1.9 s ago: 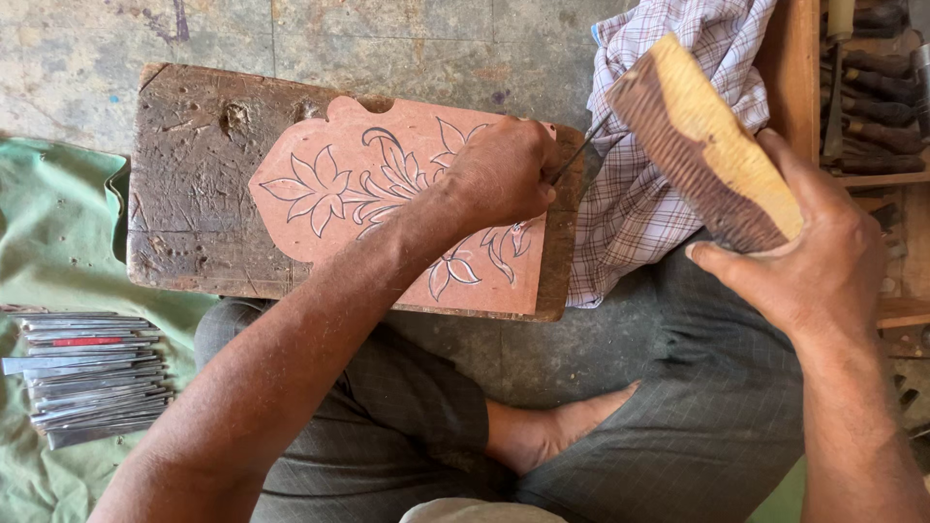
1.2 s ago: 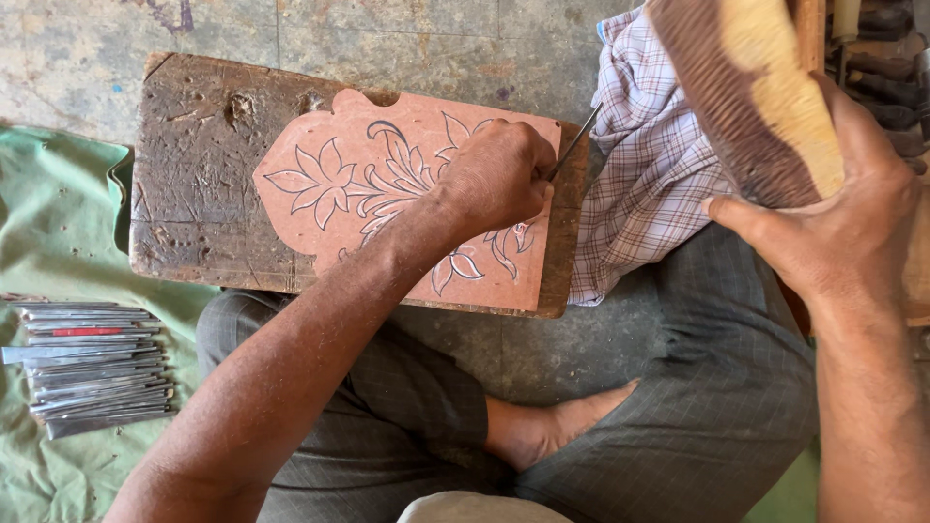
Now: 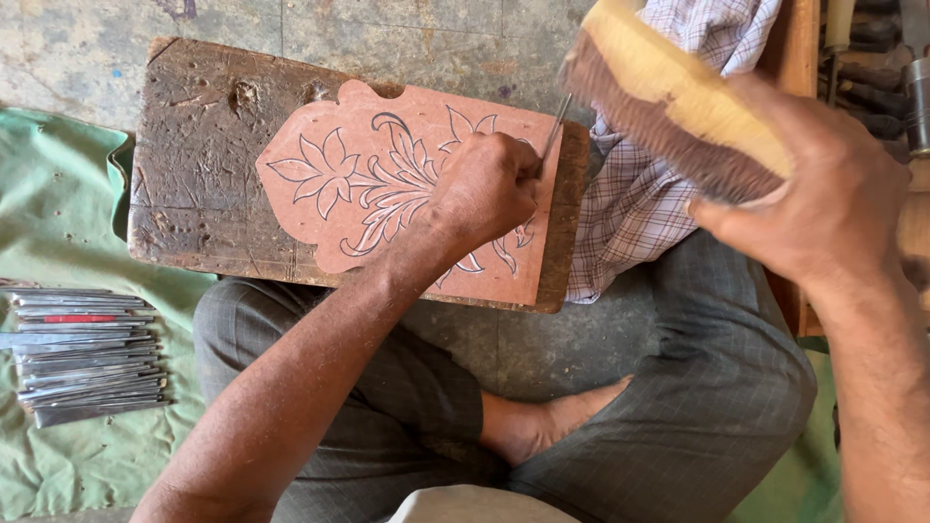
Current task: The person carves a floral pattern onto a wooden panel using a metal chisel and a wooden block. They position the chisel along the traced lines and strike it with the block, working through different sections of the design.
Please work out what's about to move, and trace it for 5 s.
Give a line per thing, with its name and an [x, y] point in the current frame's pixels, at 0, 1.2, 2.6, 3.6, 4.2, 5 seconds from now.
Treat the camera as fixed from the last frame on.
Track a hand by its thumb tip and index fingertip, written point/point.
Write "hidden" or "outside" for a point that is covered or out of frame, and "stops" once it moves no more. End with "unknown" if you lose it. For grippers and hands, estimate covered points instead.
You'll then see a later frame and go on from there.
thin metal chisel: [545, 157] [534, 153] [521, 157] [534, 165] [542, 172] [557, 183]
two-tone wooden block mallet: [680, 109] [689, 66] [648, 63] [724, 57] [700, 100] [711, 139]
left hand: [527, 181]/[530, 178] [513, 180]/[515, 189] [524, 188]/[517, 184] [524, 189]/[514, 196] [520, 193]/[521, 195] [538, 207]/[525, 203]
right hand: [696, 199]/[745, 83] [700, 157]/[743, 11] [695, 151]/[698, 24] [705, 151]/[761, 7] [707, 205]/[768, 74] [703, 241]/[760, 142]

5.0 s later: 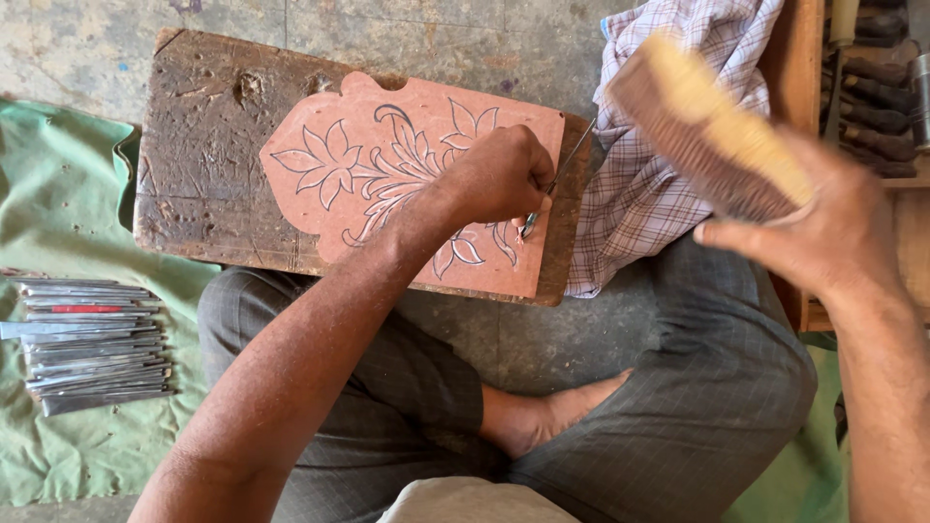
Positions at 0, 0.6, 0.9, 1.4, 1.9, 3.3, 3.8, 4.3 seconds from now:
thin metal chisel: [558, 177] [524, 121] [532, 96] [552, 154] [553, 153] [563, 172] [568, 178] [571, 183]
two-tone wooden block mallet: [712, 134] [717, 187] [721, 262] [696, 256] [702, 229] [738, 136] [753, 133] [749, 145]
left hand: [539, 202]/[526, 197] [535, 103]/[544, 95] [540, 134]/[533, 126] [544, 186]/[541, 169] [545, 185]/[541, 169] [548, 202]/[553, 188] [548, 206]/[551, 196] [549, 212]/[553, 204]
right hand: [703, 235]/[761, 136] [692, 272]/[729, 217] [720, 306]/[686, 265] [670, 308]/[681, 263] [670, 288]/[683, 243] [697, 229]/[780, 128] [708, 209]/[794, 123] [700, 224]/[789, 142]

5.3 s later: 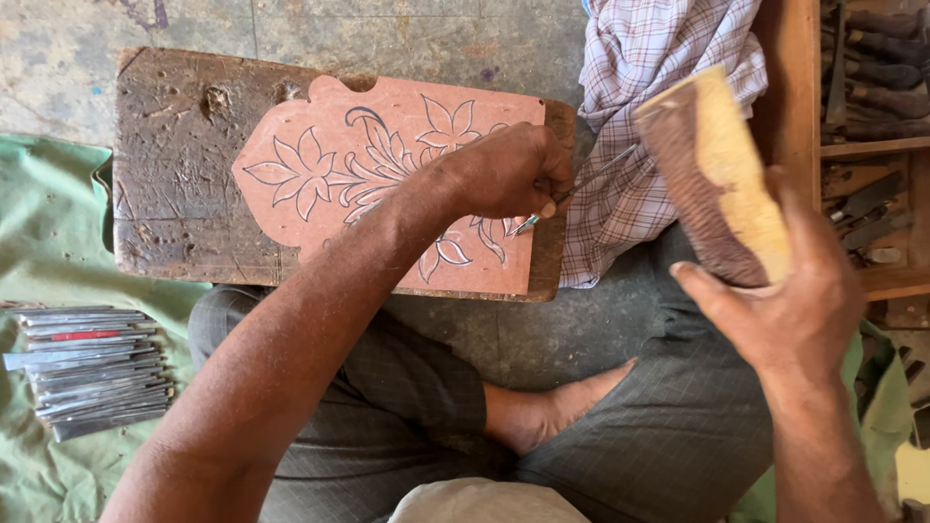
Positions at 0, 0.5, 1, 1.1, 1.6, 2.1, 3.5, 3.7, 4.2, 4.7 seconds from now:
thin metal chisel: [573, 190] [581, 204] [585, 210] [583, 213] [580, 219] [577, 215] [567, 143] [573, 162] [599, 106] [587, 189]
two-tone wooden block mallet: [715, 182] [712, 215] [752, 230] [711, 234] [706, 246] [746, 262] [857, 338] [856, 339] [863, 335] [854, 337]
left hand: [548, 209]/[552, 205] [550, 216]/[560, 213] [554, 222]/[558, 222] [552, 223]/[560, 225] [555, 227]/[556, 227] [539, 218]/[543, 221] [553, 153]/[562, 139] [562, 170]/[582, 174] [562, 122]/[574, 129] [549, 201]/[561, 194]
right hand: [680, 262]/[765, 179] [673, 301]/[771, 226] [667, 301]/[763, 257] [661, 310]/[768, 241] [649, 319]/[757, 261] [666, 318]/[744, 274] [836, 383]/[840, 358] [811, 437]/[835, 356] [812, 415]/[840, 349] [834, 363]/[832, 354]

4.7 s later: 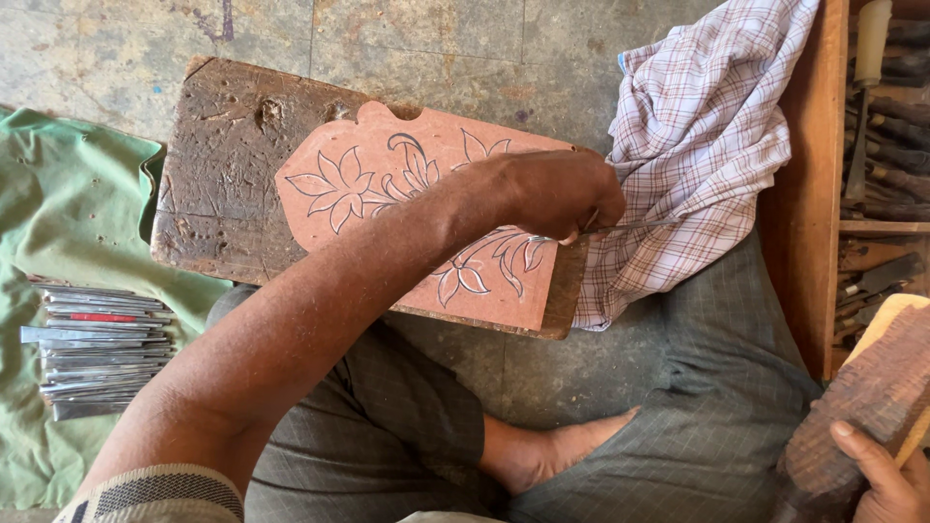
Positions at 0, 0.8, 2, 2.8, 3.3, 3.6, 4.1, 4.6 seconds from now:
thin metal chisel: [607, 230] [609, 229] [606, 218] [612, 190] [608, 182] [608, 181] [600, 179] [588, 180]
two-tone wooden block mallet: [863, 407] [865, 397] [760, 268] [785, 220] [766, 198] [774, 181] [775, 164] [739, 169]
left hand: [568, 237]/[581, 232] [571, 229]/[591, 232] [576, 212]/[579, 218] [567, 208]/[571, 209] [581, 215]/[574, 196] [569, 206]/[572, 197] [572, 211]/[566, 200] [561, 207]/[563, 195]
right hand: [841, 431]/[840, 422] [800, 460]/[821, 422] [676, 315]/[750, 280] [705, 284]/[785, 239] [704, 271]/[767, 222] [706, 257]/[776, 206] [718, 252]/[796, 180] [705, 263]/[785, 176]

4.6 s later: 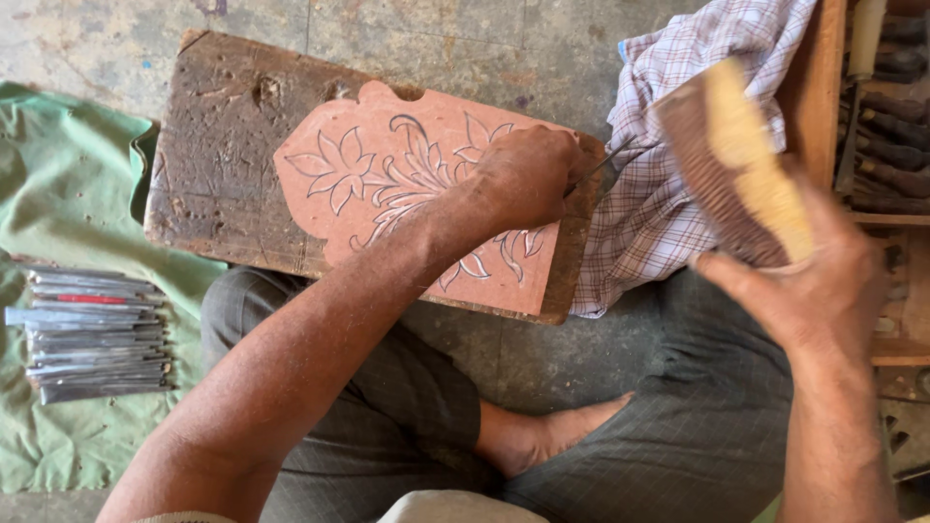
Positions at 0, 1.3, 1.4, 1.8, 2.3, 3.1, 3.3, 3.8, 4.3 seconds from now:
thin metal chisel: [586, 174] [577, 171] [574, 169] [571, 166] [570, 163] [553, 166] [551, 166] [546, 169] [542, 171]
two-tone wooden block mallet: [734, 167] [709, 141] [737, 120] [743, 104] [748, 95] [706, 96] [684, 110] [706, 77] [707, 58]
left hand: [558, 200]/[560, 188] [543, 195]/[551, 193] [542, 193]/[551, 192] [543, 193]/[548, 192] [534, 195]/[545, 191] [531, 194]/[532, 190] [530, 194]/[530, 194] [528, 196]/[524, 201] [520, 198]/[525, 197]
right hand: [698, 257]/[776, 175] [701, 240]/[766, 131] [710, 210]/[796, 107] [705, 200]/[786, 111] [708, 192]/[785, 88] [701, 190]/[760, 68] [701, 208]/[744, 89] [689, 173]/[751, 61] [676, 156]/[750, 11]

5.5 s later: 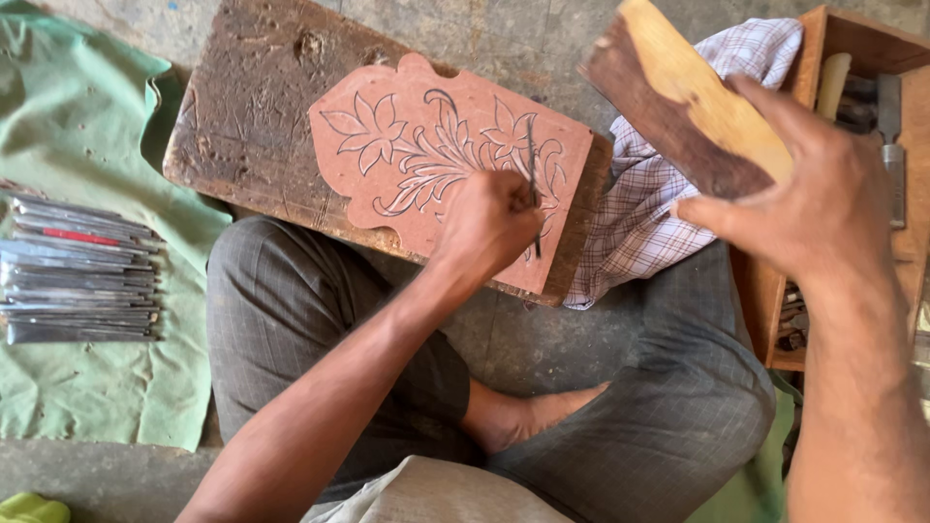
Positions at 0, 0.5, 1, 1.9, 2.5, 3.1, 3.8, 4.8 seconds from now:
thin metal chisel: [533, 186] [557, 300] [533, 330] [583, 219] [591, 220] [587, 220] [583, 227] [583, 215]
two-tone wooden block mallet: [689, 108] [853, 382] [834, 450] [776, 487] [774, 518] [771, 511] [747, 285] [704, 254]
left hand: [526, 214]/[524, 215] [531, 320]/[543, 294] [504, 349]/[496, 344] [544, 220]/[568, 223] [551, 222]/[578, 228] [550, 222]/[571, 226] [548, 224]/[566, 230] [540, 204]/[558, 213]
right hand: [681, 211]/[741, 82] [829, 411]/[846, 371] [874, 432]/[838, 384] [817, 477]/[761, 440] [811, 468]/[766, 439] [811, 474]/[765, 447] [637, 328]/[746, 291] [629, 316]/[743, 258]

